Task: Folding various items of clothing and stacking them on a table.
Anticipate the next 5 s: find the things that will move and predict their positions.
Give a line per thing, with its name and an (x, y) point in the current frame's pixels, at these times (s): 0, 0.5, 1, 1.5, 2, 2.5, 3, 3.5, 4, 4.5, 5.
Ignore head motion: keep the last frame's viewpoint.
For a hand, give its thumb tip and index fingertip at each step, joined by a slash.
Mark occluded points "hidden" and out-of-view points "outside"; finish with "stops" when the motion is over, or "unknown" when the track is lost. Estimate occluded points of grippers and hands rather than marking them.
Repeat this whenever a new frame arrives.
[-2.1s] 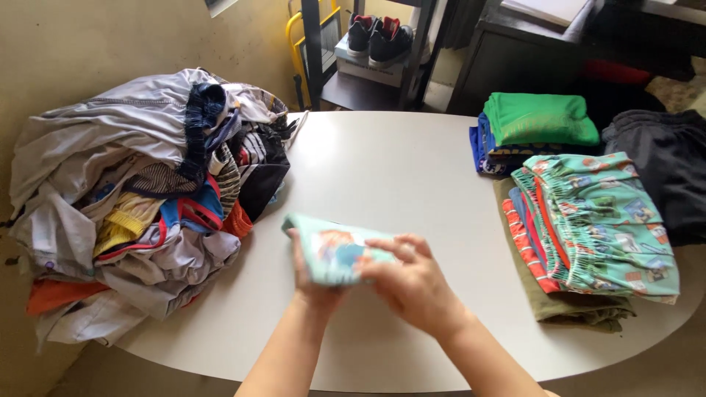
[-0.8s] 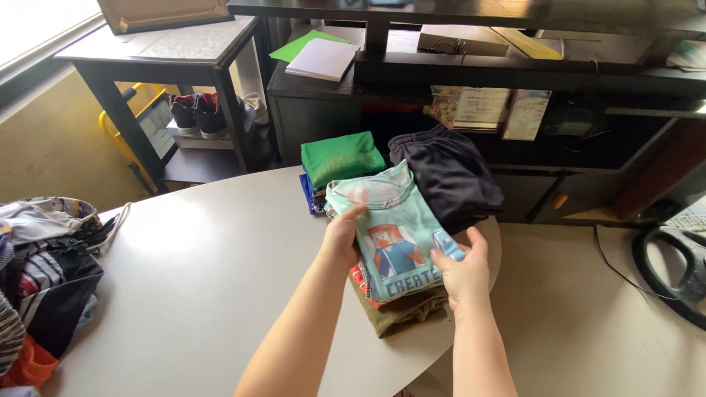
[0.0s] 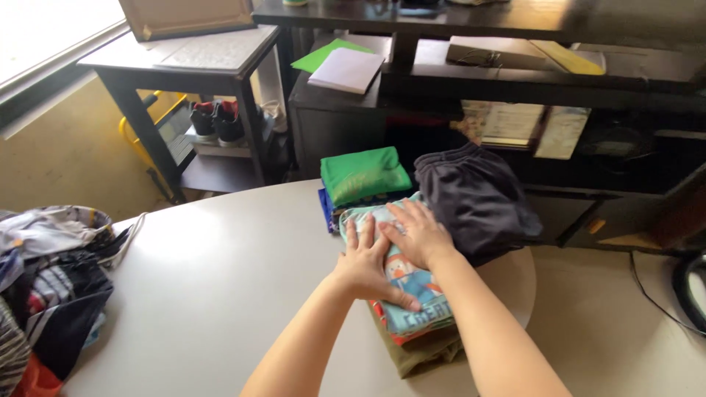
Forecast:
navy hexagon-patterned shorts: outside outside outside outside (150, 342) (221, 363) (218, 355) (227, 353) (231, 373) (228, 380) (216, 372)
left hand: (410, 319)/(384, 231) (183, 313)/(181, 300) outside outside (194, 373)/(194, 349) (187, 363)/(201, 349) (203, 369)/(210, 348) (185, 376)/(191, 354) (204, 389)/(211, 361) (196, 393)/(204, 367) (108, 370)/(163, 340)
right hand: (383, 228)/(391, 204) (201, 305)/(208, 286) outside outside (251, 342)/(236, 323) (255, 341)/(248, 323) (249, 351)/(236, 343) (258, 337)/(250, 323) (253, 326)/(245, 314) (259, 332)/(245, 322) (267, 309)/(257, 305)

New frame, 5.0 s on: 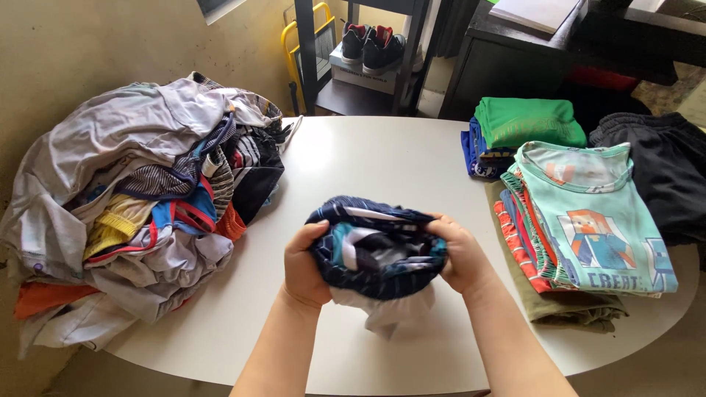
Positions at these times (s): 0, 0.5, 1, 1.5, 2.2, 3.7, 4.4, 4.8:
navy hexagon-patterned shorts: (378, 259) (370, 258) (363, 224) (395, 246) (406, 268) (398, 273) (376, 165) (353, 202)
left hand: (328, 220)/(365, 212) (363, 251)/(364, 230) (286, 210)/(312, 199) (400, 334)/(416, 307) (349, 220)/(349, 233) (337, 248)/(349, 232) (287, 88)/(299, 66) (246, 94)/(251, 91)
right hand: (431, 222)/(418, 216) (461, 208)/(433, 203) (494, 194)/(484, 178) (370, 270)/(363, 245) (392, 263)/(390, 271) (472, 223)/(465, 224) (526, 109)/(488, 95) (521, 139)/(476, 146)

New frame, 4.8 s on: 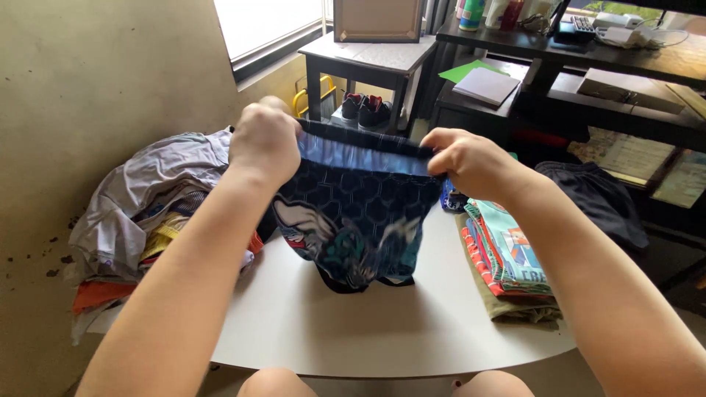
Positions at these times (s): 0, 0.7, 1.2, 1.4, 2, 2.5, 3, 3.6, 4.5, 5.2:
navy hexagon-patterned shorts: (355, 210) (378, 209) (371, 238) (371, 153) (368, 259) (368, 245) (361, 251) (365, 253) (372, 288) (365, 289)
left hand: (290, 140)/(292, 139) (303, 160)/(293, 147) (314, 140)/(321, 132) (305, 94)/(313, 81) (320, 320)/(326, 310) (339, 256)/(329, 262) (332, 278)/(326, 252) (362, 269)/(342, 243) (337, 251)/(319, 262) (353, 259)/(346, 266)
right hand: (460, 168)/(433, 172) (491, 165)/(494, 162) (434, 152)/(432, 132) (447, 122)/(452, 105) (441, 309)/(418, 308) (414, 261)/(416, 256) (405, 269)/(416, 245) (372, 271)/(378, 245) (407, 258)/(424, 255) (391, 251)/(377, 254)

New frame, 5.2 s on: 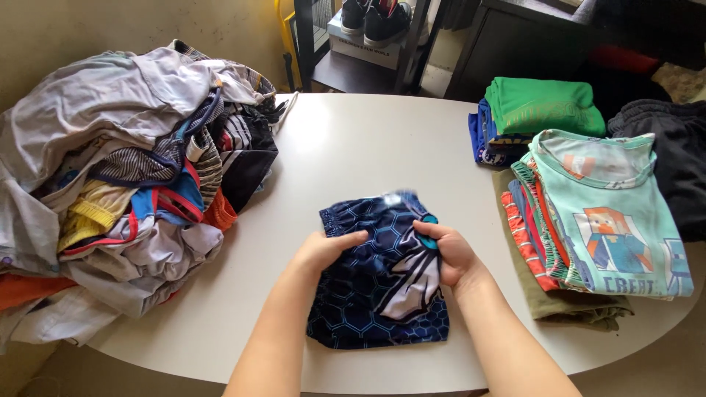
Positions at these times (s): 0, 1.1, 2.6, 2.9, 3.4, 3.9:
navy hexagon-patterned shorts: (378, 272) (369, 235) (358, 232) (362, 245) (365, 256) (576, 201)
left hand: (364, 236)/(355, 238) (307, 273)/(332, 261) (362, 236)/(335, 201) (350, 224)/(323, 192) (338, 226)/(320, 228) (551, 188)/(492, 109)
right hand: (415, 223)/(396, 227) (435, 268)/(422, 267) (370, 247)/(375, 213) (380, 240)/(399, 228) (374, 247)/(387, 240) (616, 202)/(643, 169)

